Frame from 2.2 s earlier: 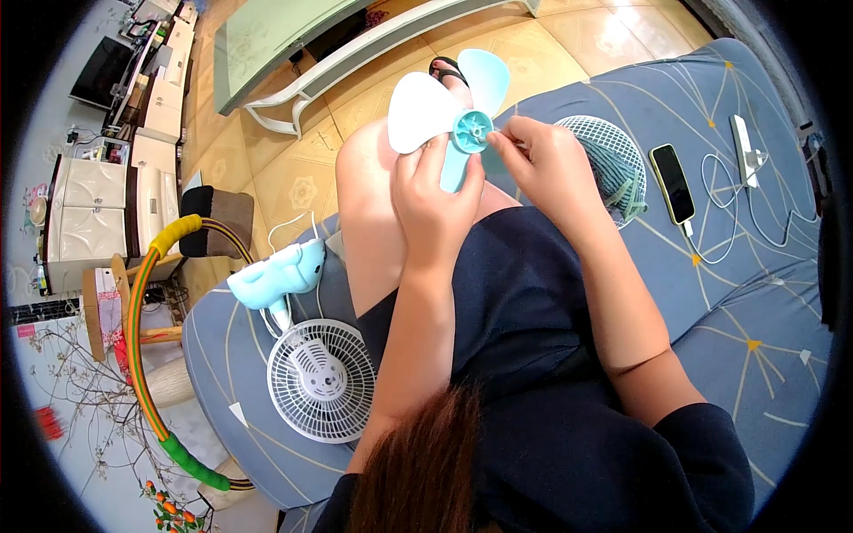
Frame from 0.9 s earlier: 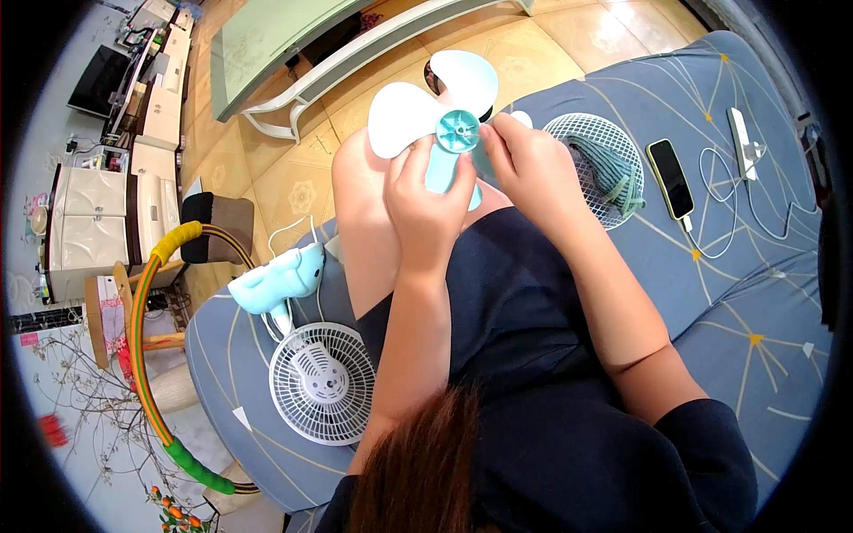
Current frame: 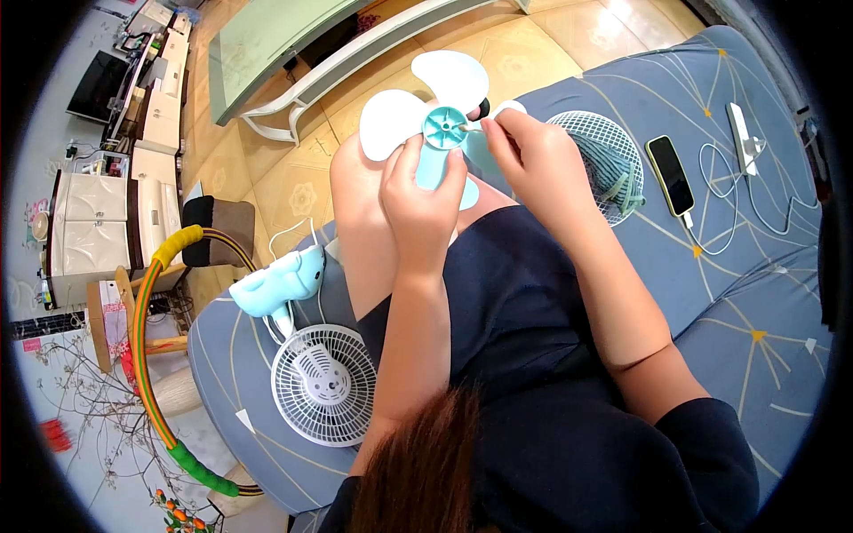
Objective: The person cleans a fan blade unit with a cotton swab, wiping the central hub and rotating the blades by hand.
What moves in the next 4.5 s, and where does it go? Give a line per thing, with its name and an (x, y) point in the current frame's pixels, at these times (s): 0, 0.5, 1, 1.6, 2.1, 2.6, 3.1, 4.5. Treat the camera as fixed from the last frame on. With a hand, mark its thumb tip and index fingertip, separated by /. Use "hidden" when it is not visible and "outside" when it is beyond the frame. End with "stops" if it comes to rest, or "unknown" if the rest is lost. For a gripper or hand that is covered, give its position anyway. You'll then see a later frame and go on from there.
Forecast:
light blue fan blade unit: (445, 128) (462, 133) (453, 130) (455, 126) (454, 117) (456, 109) (485, 106) (466, 185)
cotton swab: (472, 129) (484, 134) (481, 126) (482, 123) (484, 114) (475, 124) (502, 107) (498, 164)
left hand: (456, 152)/(441, 137) (467, 157)/(448, 142) (463, 153)/(436, 137) (447, 145)/(449, 134) (427, 143)/(446, 118) (460, 154)/(451, 118) (437, 151)/(469, 128) (444, 211)/(430, 141)
right hand: (484, 126)/(499, 141) (476, 136)/(496, 141) (491, 126)/(506, 133) (484, 130)/(489, 132) (491, 122)/(489, 117) (485, 127)/(483, 137) (510, 106)/(510, 114) (510, 163)/(511, 164)

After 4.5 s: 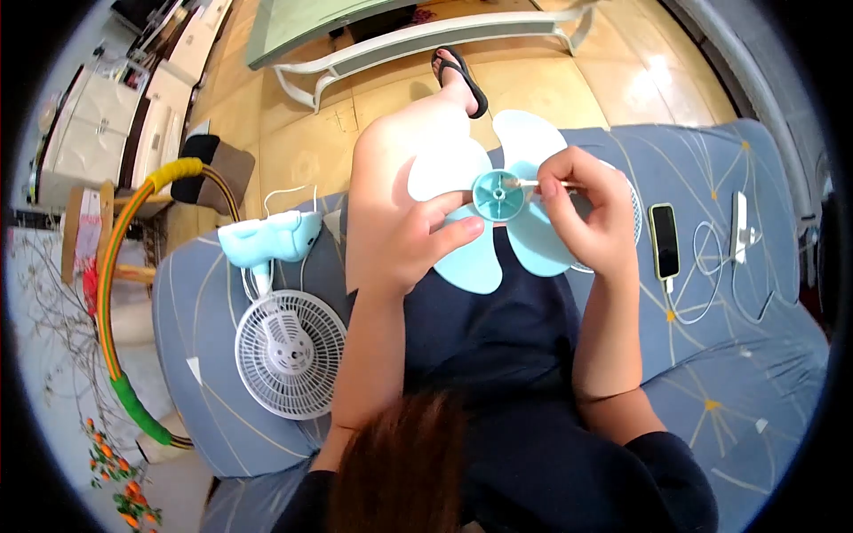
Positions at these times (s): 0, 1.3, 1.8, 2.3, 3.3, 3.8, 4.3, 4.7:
light blue fan blade unit: (498, 195) (432, 209) (427, 201) (422, 195) (434, 197) (428, 195) (425, 191) (435, 194)
cotton swab: (536, 184) (461, 200) (444, 191) (443, 182) (453, 181) (444, 188) (462, 178) (452, 181)
left hand: (473, 211)/(476, 145) (406, 232)/(418, 215) (407, 226)/(420, 210) (403, 218)/(412, 184) (410, 222)/(420, 185) (404, 219)/(417, 189) (402, 216)/(417, 189) (413, 219)/(421, 185)
right hand: (546, 186)/(547, 188) (461, 216)/(472, 212) (465, 204)/(463, 208) (443, 192)/(447, 190) (448, 195)/(456, 191) (445, 200)/(452, 198) (456, 181)/(466, 185) (446, 193)/(453, 194)

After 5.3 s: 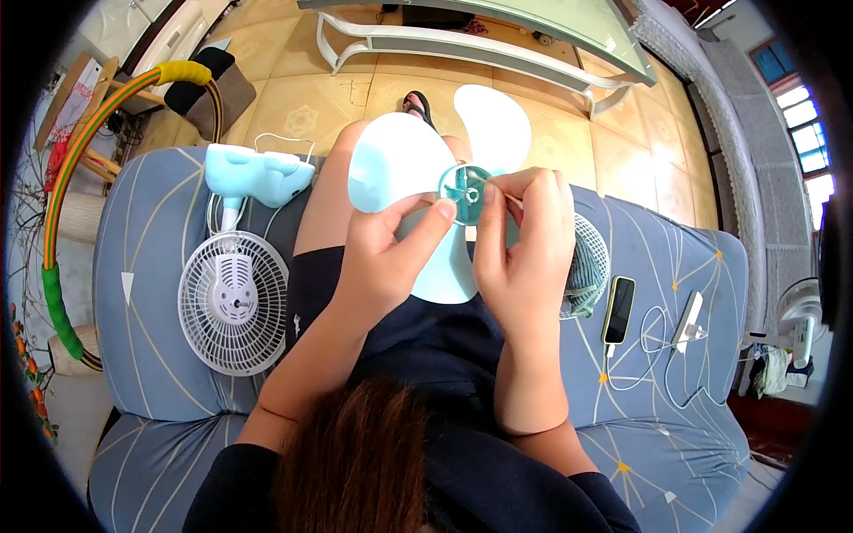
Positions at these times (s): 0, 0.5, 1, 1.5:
left hand: (439, 208)/(455, 184) (441, 201)/(457, 176) (443, 202)/(449, 177) (446, 206)/(445, 163)
right hand: (484, 198)/(496, 198) (486, 196)/(497, 198) (493, 194)/(502, 196) (493, 199)/(514, 208)

